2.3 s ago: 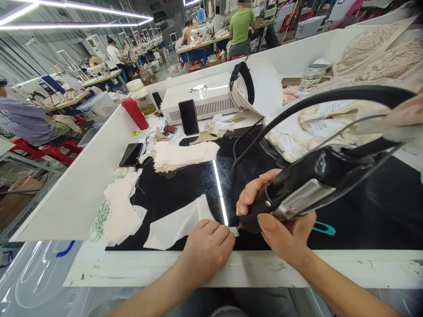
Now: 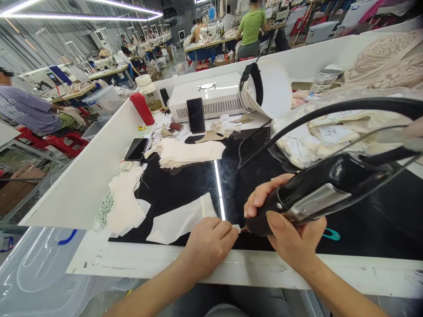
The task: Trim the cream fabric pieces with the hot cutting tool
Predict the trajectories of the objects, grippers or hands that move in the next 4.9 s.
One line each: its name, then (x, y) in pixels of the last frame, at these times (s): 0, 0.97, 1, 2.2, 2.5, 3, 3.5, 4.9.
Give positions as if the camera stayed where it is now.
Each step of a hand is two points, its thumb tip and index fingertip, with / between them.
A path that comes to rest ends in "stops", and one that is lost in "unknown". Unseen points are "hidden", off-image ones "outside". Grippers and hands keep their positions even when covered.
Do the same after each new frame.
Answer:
black hot cutting tool: (317, 193) (315, 200) (314, 200) (287, 190) (287, 189) (303, 192) (296, 201) (301, 157)
cream fabric piece: (187, 220) (188, 220) (188, 220) (188, 222) (188, 222) (188, 222) (188, 222) (209, 235)
left hand: (233, 229)/(233, 235) (221, 230)/(222, 238) (221, 230)/(222, 238) (224, 236)/(228, 236) (225, 236)/(228, 236) (222, 234)/(228, 236) (224, 235)/(228, 236) (208, 222)/(211, 226)
right hand: (264, 208)/(274, 187) (268, 216)/(280, 188) (268, 216)/(280, 189) (247, 206)/(260, 180) (243, 203)/(258, 182) (256, 204)/(271, 181) (248, 217)/(260, 190) (259, 169)/(273, 155)

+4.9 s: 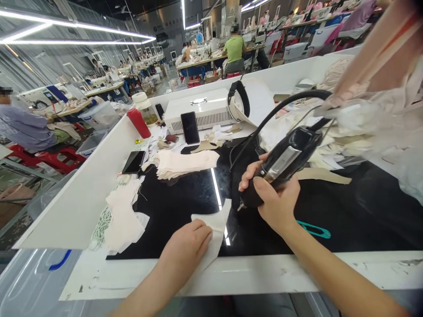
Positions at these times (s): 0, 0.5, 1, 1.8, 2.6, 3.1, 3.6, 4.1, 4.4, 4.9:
black hot cutting tool: (283, 163) (260, 170) (254, 172) (253, 172) (256, 180) (250, 183) (263, 174) (263, 182) (264, 193) (259, 203)
cream fabric piece: (210, 245) (205, 241) (203, 243) (203, 246) (203, 247) (202, 248) (207, 238) (207, 227) (211, 227) (211, 229)
left hand: (208, 231)/(211, 235) (218, 231)/(226, 210) (216, 235)/(223, 211) (215, 235)/(224, 212) (216, 235)/(227, 208) (216, 234)/(227, 211) (209, 237)/(215, 237) (201, 223)/(214, 221) (209, 212)/(221, 209) (212, 213)/(220, 213)
right hand: (249, 176)/(260, 162) (232, 183)/(242, 173) (228, 185)/(236, 175) (225, 187)/(234, 177) (224, 196)/(234, 178) (223, 198)/(233, 183) (233, 194)/(242, 174) (233, 202)/(241, 181) (237, 211)/(244, 188) (246, 213)/(251, 187)

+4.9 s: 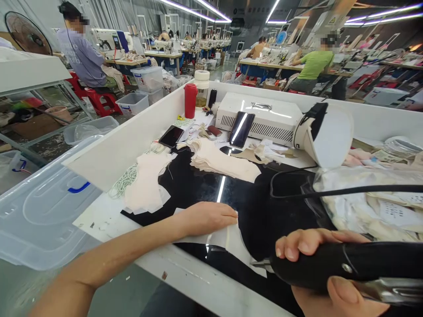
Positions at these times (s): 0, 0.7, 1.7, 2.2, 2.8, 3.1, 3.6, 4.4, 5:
black hot cutting tool: (360, 271) (340, 191) (339, 204) (356, 215) (376, 225) (371, 230) (348, 229) outside (393, 262)
cream fabric piece: (219, 236) (216, 235) (214, 235) (214, 234) (213, 236) (206, 226) (203, 225) stops
left hand: (228, 222)/(235, 226) (226, 223)/(234, 224) (224, 223)/(231, 227) (223, 226)/(231, 233) (222, 228)/(231, 234) (228, 240)/(231, 245) (223, 240)/(229, 247) (238, 256)/(238, 259) (234, 256)/(237, 260)
right hand: (339, 274)/(336, 239) (293, 193)/(304, 183) (288, 202)/(301, 193) (298, 212)/(310, 200) (312, 220)/(320, 206) (309, 227)/(318, 210) (292, 225)/(304, 209) (338, 277)/(347, 250) (316, 253)/(327, 231)

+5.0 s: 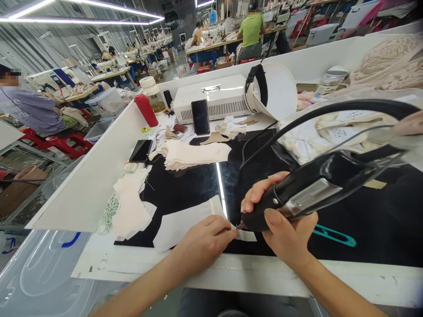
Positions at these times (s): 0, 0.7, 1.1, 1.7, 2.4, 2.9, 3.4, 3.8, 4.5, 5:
black hot cutting tool: (309, 186) (291, 180) (286, 175) (284, 175) (282, 176) (281, 176) (302, 172) (306, 153) (326, 155) (326, 155)
cream fabric piece: (195, 221) (193, 223) (193, 222) (193, 221) (193, 221) (193, 222) (194, 221) (200, 223) (220, 229) (217, 239)
left hand: (230, 236)/(236, 237) (229, 234)/(235, 235) (228, 234)/(236, 235) (230, 234)/(232, 232) (224, 230)/(228, 229) (225, 230)/(228, 229) (221, 226)/(227, 223) (222, 218)/(222, 216) (222, 209)/(216, 210) (247, 229)/(218, 228)
right hand: (261, 205)/(270, 182) (252, 195)/(263, 177) (249, 191)/(261, 173) (245, 191)/(258, 173) (244, 189)/(256, 173) (243, 190)/(256, 174) (256, 191)/(268, 170) (265, 188)/(289, 166) (240, 215)/(234, 219) (228, 237)/(214, 215)

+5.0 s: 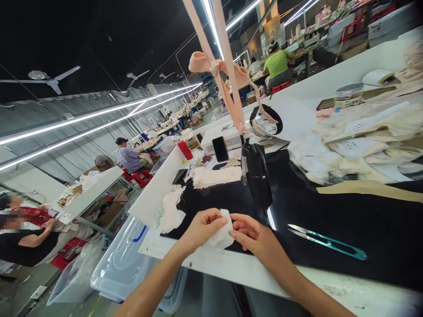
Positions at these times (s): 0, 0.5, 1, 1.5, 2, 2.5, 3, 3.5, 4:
black hot cutting tool: (256, 174) (256, 174) (256, 174) (256, 174) (256, 174) (224, 172) (209, 178) (212, 176) (213, 179)
cream fabric piece: (220, 232) (224, 248) (231, 255) (234, 243) (249, 246) (255, 251) (253, 250) (248, 249) (249, 252)
left hand: (233, 218)/(224, 226) (227, 226)/(219, 229) (219, 228)/(218, 226) (216, 216)/(219, 216) (228, 217)/(233, 219) (236, 235)/(240, 240) (235, 236)/(240, 239) (232, 231)/(238, 235) (236, 225)/(239, 228)
right hand: (227, 231)/(225, 220) (228, 243)/(228, 247) (242, 247)/(236, 249) (250, 243)/(241, 243) (283, 207)/(298, 200) (229, 178)/(246, 162) (218, 181)/(231, 167) (219, 181)/(232, 167) (221, 187)/(233, 174)

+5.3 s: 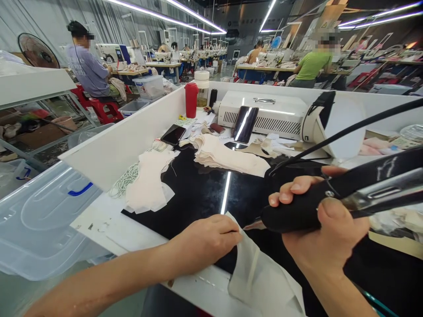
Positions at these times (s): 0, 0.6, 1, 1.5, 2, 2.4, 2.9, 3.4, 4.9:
black hot cutting tool: (354, 194) (355, 195) (354, 195) (352, 193) (355, 193) (357, 191) (357, 192) (353, 174) (380, 171)
cream fabric piece: (263, 278) (264, 279) (263, 279) (263, 279) (264, 281) (263, 281) (262, 281) (259, 281) (221, 153)
right hand: (308, 191)/(322, 174) (310, 191)/(326, 173) (313, 191)/(328, 173) (310, 193)/(322, 175) (307, 193)/(320, 175) (309, 191)/(319, 175) (304, 192)/(316, 176) (321, 188)/(329, 176) (246, 156)/(241, 164)

